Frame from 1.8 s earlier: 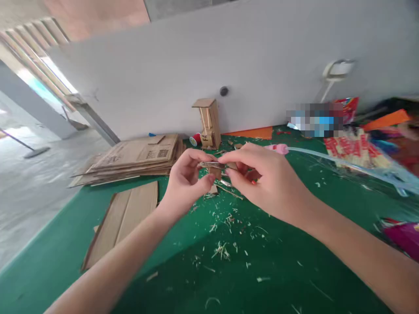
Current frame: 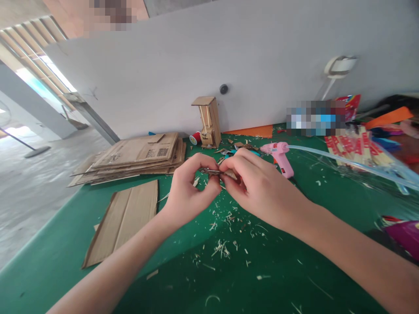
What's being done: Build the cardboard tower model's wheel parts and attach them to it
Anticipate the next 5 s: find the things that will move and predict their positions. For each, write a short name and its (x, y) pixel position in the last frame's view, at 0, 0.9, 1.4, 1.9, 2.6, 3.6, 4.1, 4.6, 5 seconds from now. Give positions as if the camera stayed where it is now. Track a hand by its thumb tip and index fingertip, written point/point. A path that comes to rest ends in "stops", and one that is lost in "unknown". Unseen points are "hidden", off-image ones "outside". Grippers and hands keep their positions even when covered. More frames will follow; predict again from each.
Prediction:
small cardboard piece with glued sticks: (215, 173) (212, 172) (212, 166) (212, 168) (210, 167) (221, 174) (223, 182) (225, 177) (226, 173)
left hand: (215, 178)/(219, 173) (216, 179)/(220, 173) (210, 160)/(212, 164) (211, 162)/(212, 165) (207, 160)/(209, 161) (231, 182)/(228, 170) (233, 196)/(228, 176) (233, 189)/(225, 172) (230, 178)/(223, 166)
right hand: (227, 176)/(224, 174) (231, 177)/(221, 180) (239, 161)/(230, 163) (234, 170)/(222, 172) (236, 176)/(225, 180) (240, 164)/(233, 167) (237, 175)/(227, 183) (247, 179)/(240, 189) (256, 170)/(249, 178)

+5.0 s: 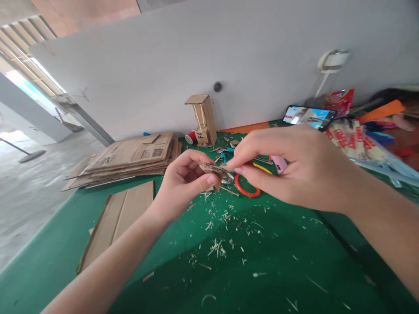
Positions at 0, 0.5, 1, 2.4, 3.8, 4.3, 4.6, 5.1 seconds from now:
small cardboard piece with glued sticks: (215, 172) (211, 174) (213, 169) (224, 209) stops
teal cutting pliers: (227, 156) (227, 156) (227, 156) (227, 156) (194, 211) stops
flat wooden popsicle stick: hidden hidden hidden hidden (186, 186) (185, 175) (194, 165) (190, 167)
left hand: (218, 177)/(211, 165) (211, 168)/(207, 163) (211, 163)/(207, 160) (227, 178)/(230, 177) (182, 207)/(187, 199) (179, 182)/(175, 187) (189, 170)/(187, 165) (226, 186)/(229, 183)
right hand: (243, 168)/(236, 176) (238, 172)/(231, 178) (252, 166)/(242, 170) (257, 186)/(251, 189) (260, 184)/(263, 191) (272, 182)/(264, 187) (279, 181)/(278, 178) (247, 180)/(252, 174)

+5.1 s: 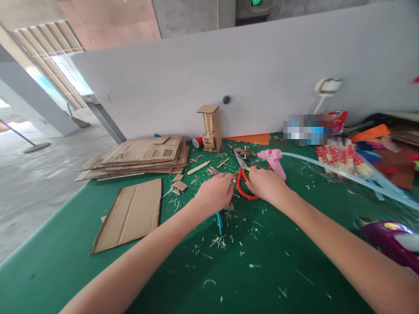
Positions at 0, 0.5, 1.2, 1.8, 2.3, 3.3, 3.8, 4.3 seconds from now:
red and yellow scissors: (245, 176) (240, 166) (256, 141) (249, 140) (241, 145) (235, 153) (247, 144) hidden
small shiny metal tool: hidden hidden (224, 181) (200, 150) (201, 150) (197, 155) stops
left hand: (232, 185)/(234, 183) (222, 168)/(223, 164) (214, 175)/(225, 175) (198, 155)/(196, 154) (200, 161)/(197, 159) (210, 161)/(209, 156) (209, 156)/(210, 155) (171, 149)/(175, 147)
right hand: (249, 182)/(254, 177) (242, 174)/(245, 155) (239, 155)/(248, 134) (238, 159)/(245, 132) (238, 164)/(242, 137) (235, 167)/(244, 141) (242, 157)/(253, 130) unknown

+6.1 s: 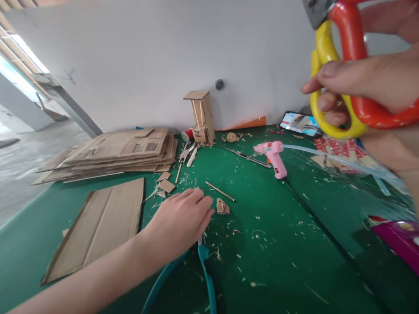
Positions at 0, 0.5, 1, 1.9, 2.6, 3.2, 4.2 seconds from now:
red and yellow scissors: hidden (286, 84) (251, 124) (229, 160) (223, 170) (224, 161) (224, 161)
pink hot glue gun: (274, 155) (274, 155) (274, 155) (274, 155) (274, 155) (274, 155) (270, 141)
slim silver utility knife: (255, 160) (254, 161) (214, 167) (185, 135) (167, 137) hidden hidden
left hand: (212, 210)/(208, 212) (240, 158)/(242, 156) (206, 155)/(210, 156) (186, 141)/(189, 154) (179, 153)/(175, 144) (181, 156)/(188, 152) (189, 150)/(184, 153)

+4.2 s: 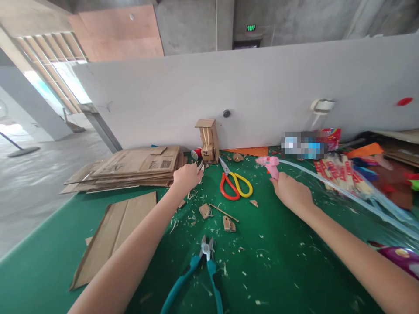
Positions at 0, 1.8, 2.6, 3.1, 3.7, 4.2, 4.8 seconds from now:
pink hot glue gun: (271, 166) (254, 155) stops
slim silver utility knife: hidden hidden hidden hidden (186, 175) (243, 182) (245, 184)
round cardboard wheel disc: (238, 158) (224, 166) (182, 162) (184, 161) (176, 151) hidden hidden
left hand: (201, 170)/(196, 172) (207, 200)/(202, 188) (184, 169)/(186, 158) (183, 163)/(186, 155) (176, 154)/(178, 147) (203, 192)/(211, 196) (205, 198)/(203, 197)
right hand: (272, 180)/(280, 183) (227, 167)/(226, 162) (210, 185)/(208, 184) (189, 177)/(184, 175) (187, 177)/(185, 174) (228, 194)/(236, 193) (250, 197)/(248, 191)

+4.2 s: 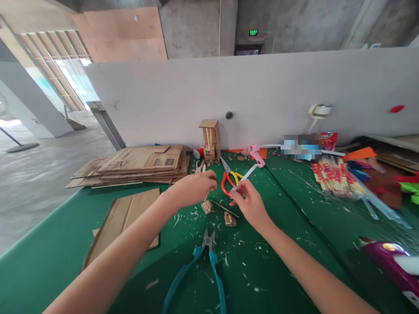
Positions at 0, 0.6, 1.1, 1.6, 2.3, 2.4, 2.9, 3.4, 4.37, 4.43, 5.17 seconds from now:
small cardboard piece with glued sticks: (230, 220) (230, 220) (229, 218) (209, 193) (213, 195) stops
slim silver utility knife: (246, 177) (248, 180) (230, 205) (211, 183) (219, 176) (219, 172) (228, 168) (215, 176) (226, 165) (227, 164) (226, 161)
round cardboard wheel disc: hidden hidden hidden hidden hidden hidden hidden (200, 174) (211, 179) (212, 178) (205, 171)
left hand: (209, 186)/(216, 190) (209, 193)/(208, 192) (214, 189)/(215, 189) (186, 181)/(185, 180) (202, 190)/(203, 194) (201, 183)/(201, 187) (201, 166)/(200, 175) (201, 160)/(200, 167) (217, 188)/(216, 178) (216, 185)/(216, 178) (202, 170)/(203, 173)
right hand: (232, 188)/(240, 188) (253, 192)/(250, 187) (230, 220)/(234, 218) (210, 197)/(213, 193) (220, 185)/(223, 190) (221, 182)/(222, 186) (222, 177)/(221, 177) (203, 194)/(211, 187) (217, 176)/(219, 176) (218, 176)/(220, 176) (225, 171)/(223, 170)

